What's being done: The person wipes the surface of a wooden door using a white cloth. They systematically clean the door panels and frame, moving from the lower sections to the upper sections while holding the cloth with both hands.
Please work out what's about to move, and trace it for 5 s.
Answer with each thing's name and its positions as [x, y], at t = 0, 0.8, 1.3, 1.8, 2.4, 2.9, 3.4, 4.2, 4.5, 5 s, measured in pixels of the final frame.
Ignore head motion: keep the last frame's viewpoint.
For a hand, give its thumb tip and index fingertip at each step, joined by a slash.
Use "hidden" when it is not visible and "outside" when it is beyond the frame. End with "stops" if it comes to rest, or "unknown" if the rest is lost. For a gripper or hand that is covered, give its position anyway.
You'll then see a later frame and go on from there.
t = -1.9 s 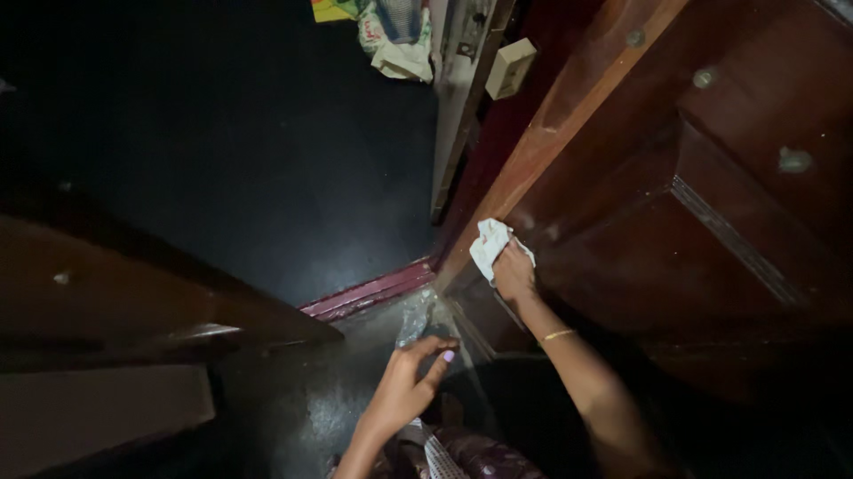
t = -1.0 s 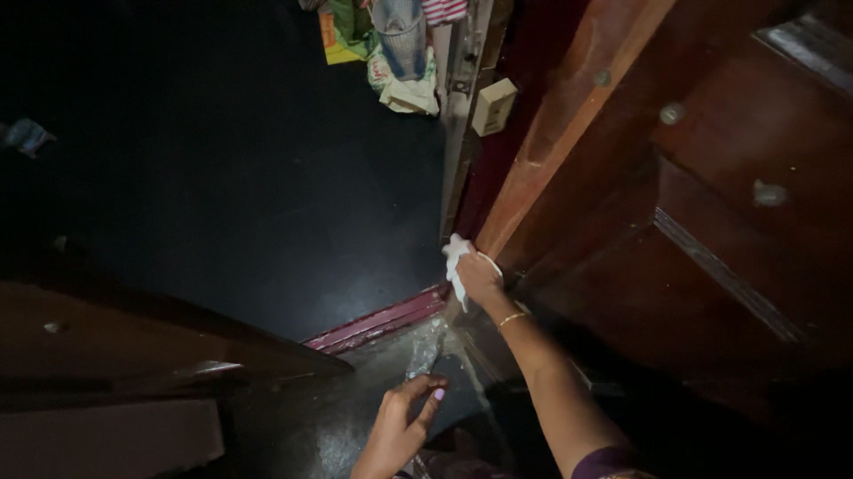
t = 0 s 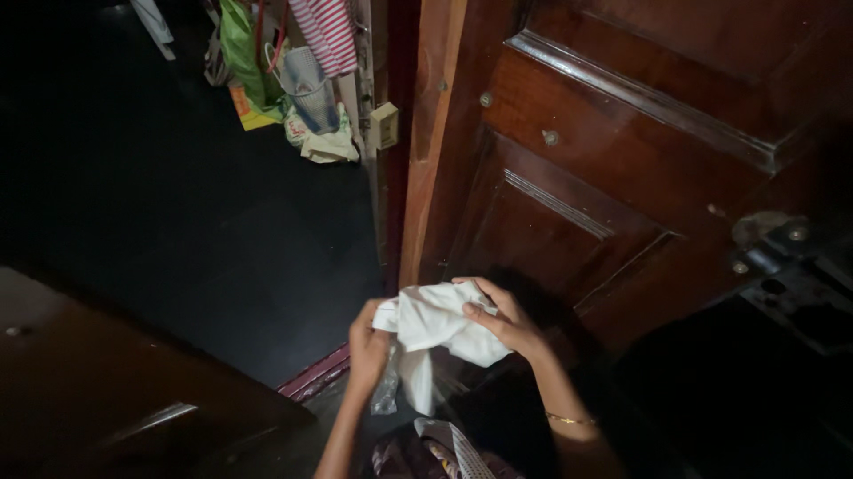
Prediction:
white cloth: [439, 329] [404, 311] [465, 294] [546, 238] [470, 261] [542, 228] [574, 277] [472, 292] [483, 259] [440, 265]
left hand: [387, 321]/[398, 310] [365, 306]/[395, 294] [380, 314]/[379, 308] [383, 315]/[391, 318] [381, 318]/[391, 321] [423, 319]/[431, 324] [432, 317]/[441, 321] [405, 323]/[413, 327] [374, 325]/[383, 329] [377, 329]/[384, 332]
right hand: [463, 311]/[454, 285] [416, 339]/[429, 289] [505, 282]/[515, 267] [517, 219]/[527, 196] [441, 261]/[427, 239] [509, 212]/[500, 195] [561, 258]/[562, 257] [450, 292]/[441, 277] [464, 254]/[453, 235] [419, 270]/[409, 251]

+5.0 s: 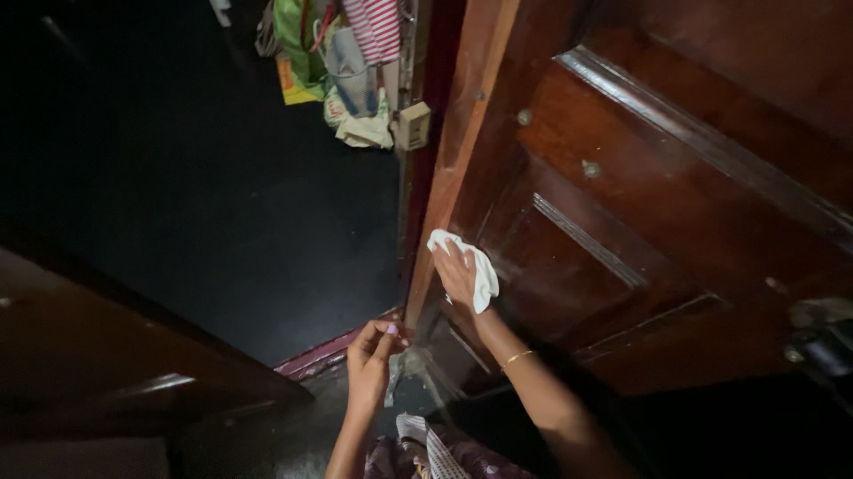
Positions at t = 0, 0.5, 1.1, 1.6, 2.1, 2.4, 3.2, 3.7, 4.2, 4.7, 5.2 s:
white cloth: [467, 266] [450, 308] [463, 306] [507, 358] [498, 354] [474, 330] [484, 315] [551, 366] [640, 313] [605, 367] [725, 364]
left hand: [392, 330]/[399, 334] [371, 342]/[379, 347] [420, 342]/[425, 346] [423, 343]/[430, 348] [436, 354]/[441, 358] [430, 358]/[435, 361] [442, 361]/[448, 365] [436, 372]/[444, 379] [444, 385]/[452, 390] [463, 404]/[470, 411] [527, 428]/[535, 434]
right hand: [444, 269]/[435, 247] [447, 294]/[437, 279] [454, 318]/[446, 295] [495, 358]/[481, 334] [485, 342]/[477, 325] [462, 336]/[455, 316] [473, 322]/[461, 301] [538, 365]/[524, 346] [629, 306]/[622, 297] [609, 370]/[597, 356] [714, 373]/[736, 371]

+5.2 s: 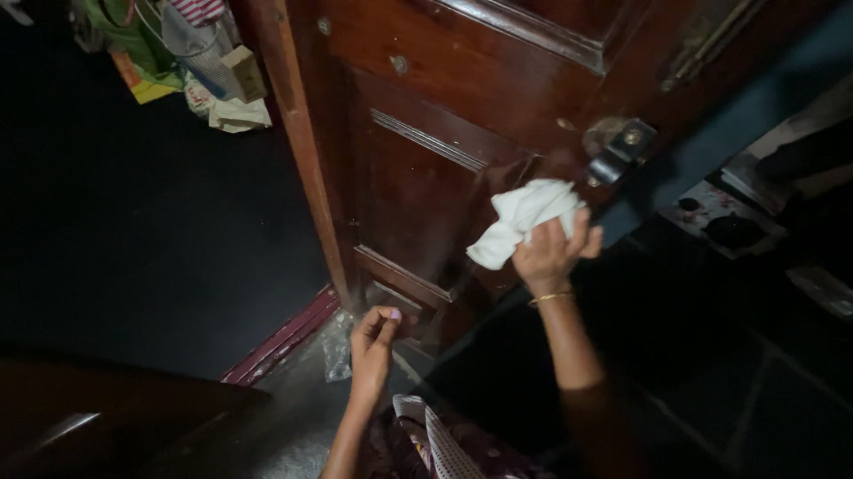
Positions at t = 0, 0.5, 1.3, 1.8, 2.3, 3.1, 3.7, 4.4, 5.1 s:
white cloth: [528, 220] [529, 206] [481, 264] [467, 269] [442, 295] [453, 309] [416, 297] [395, 283] [405, 301]
left hand: [394, 315]/[402, 319] [424, 316]/[432, 319] [415, 325]/[420, 329] [414, 322]/[420, 328] [388, 332]/[395, 335] [367, 331]/[373, 334] [370, 324]/[377, 329] [312, 356]/[321, 357] [281, 354]/[290, 356]
right hand: [523, 229]/[535, 222] [538, 214]/[539, 213] [493, 269]/[494, 259] [477, 275]/[468, 259] [444, 300]/[433, 282] [447, 319]/[435, 301] [410, 307]/[400, 290] [386, 289]/[380, 277] [409, 295]/[399, 272]

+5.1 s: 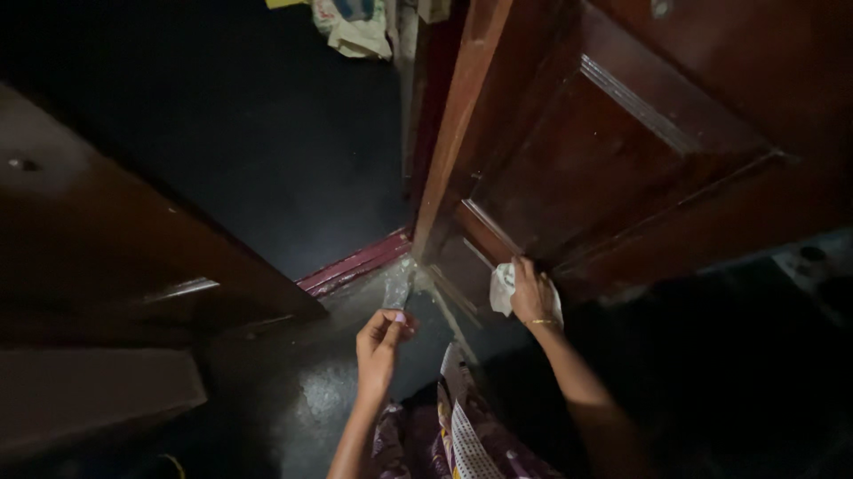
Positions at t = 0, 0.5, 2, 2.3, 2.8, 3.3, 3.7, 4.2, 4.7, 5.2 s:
white cloth: [514, 290] [532, 275] [491, 260] [490, 250] [476, 238] [489, 231] [557, 214] [565, 232] [545, 278] [551, 300]
reddish-brown paneled wooden door with metal latch: [720, 47] [720, 47] [720, 47] [720, 47] [720, 47] [720, 47] [720, 47] [720, 47] [720, 47] [806, 40]
left hand: [400, 317]/[407, 322] [391, 317]/[398, 325] [395, 327]/[400, 332] [382, 326]/[389, 333] [414, 315]/[414, 319] [440, 301]/[439, 300] [513, 272]/[503, 236] [554, 246]/[552, 218] [526, 265]/[534, 240] [531, 279]/[536, 259]
right hand: [520, 285]/[516, 258] [543, 280]/[549, 261] [498, 268]/[504, 246] [495, 249]/[504, 237] [481, 244]/[480, 222] [493, 237]/[496, 214] [561, 217]/[563, 209] [564, 255]/[586, 232] [733, 249]/[847, 281] [806, 233]/outside

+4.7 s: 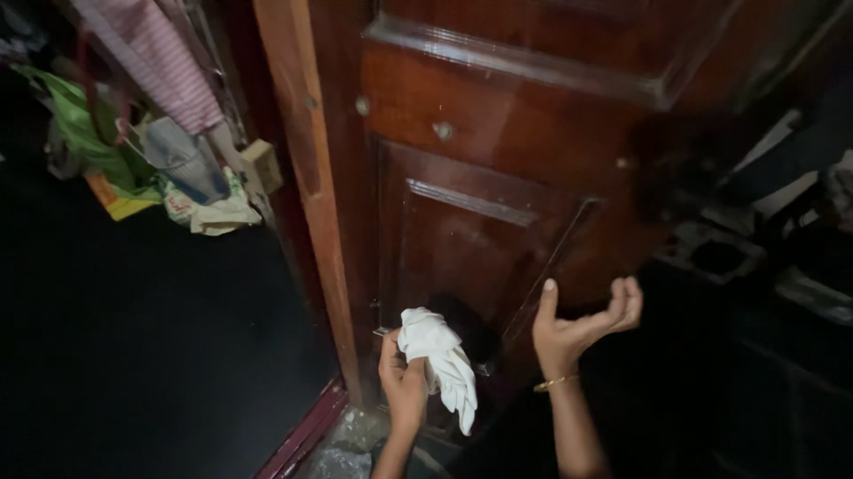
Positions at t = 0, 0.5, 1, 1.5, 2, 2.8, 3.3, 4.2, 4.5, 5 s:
white cloth: [440, 359] [444, 380] [451, 371] [491, 321] [567, 335] [555, 260] [592, 245] [444, 202] stops
reddish-brown paneled wooden door with metal latch: [498, 144] [501, 143] [492, 155] [485, 161] [471, 150] [460, 155] [463, 153] [462, 154] [476, 161] [480, 166]
left hand: [420, 354]/[418, 330] [421, 369]/[416, 350] [427, 357]/[424, 337] [466, 312]/[459, 295] [539, 331]/[534, 315] [531, 254]/[523, 234] [609, 260]/[606, 223] [446, 202]/[412, 187] [455, 207]/[416, 185] [461, 207]/[427, 184]
right hand: [551, 281]/[618, 279] [580, 255]/[619, 231] [576, 261]/[614, 239] [576, 268]/[613, 246] [581, 270]/[613, 245] [569, 272]/[596, 247] [578, 268]/[600, 248] [573, 271]/[603, 242] [575, 275]/[604, 252] [572, 277]/[608, 251]

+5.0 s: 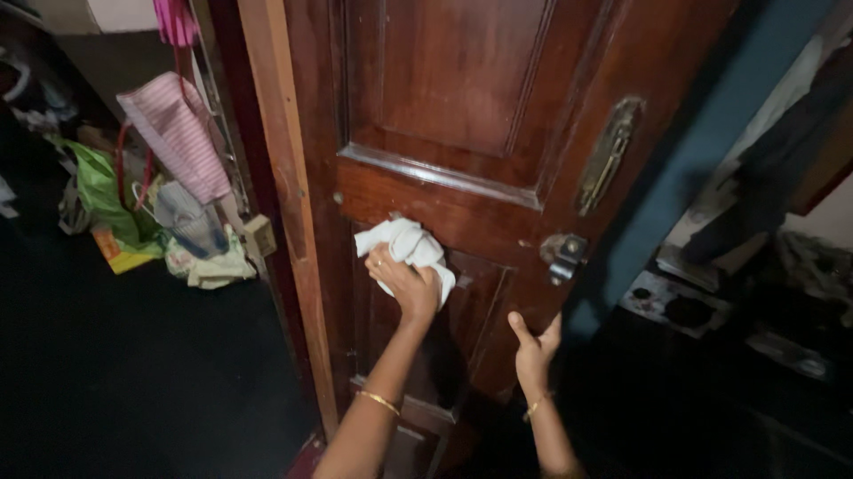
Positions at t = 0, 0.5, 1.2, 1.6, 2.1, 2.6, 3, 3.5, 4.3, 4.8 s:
white cloth: [407, 254] [406, 254] [455, 273] [439, 256] [397, 246] [389, 246] [431, 245] [458, 244] [470, 235] [414, 219]
reddish-brown paneled wooden door with metal latch: [433, 224] [431, 223] [432, 222] [427, 212] [427, 218] [433, 226] [433, 227] [430, 235] [415, 241] [425, 234]
left hand: [418, 256]/[389, 238] [416, 259]/[392, 240] [465, 282]/[452, 257] [440, 271]/[421, 242] [391, 237]/[352, 232] [383, 235]/[348, 227] [440, 245]/[432, 210] [470, 227]/[469, 200] [486, 224]/[463, 176] [415, 190]/[397, 162]
right hand: [511, 313]/[540, 291] [511, 313]/[538, 292] [511, 313]/[538, 290] [511, 312]/[533, 290] [511, 313]/[537, 289] [506, 315]/[536, 292] [509, 321]/[537, 297] stops

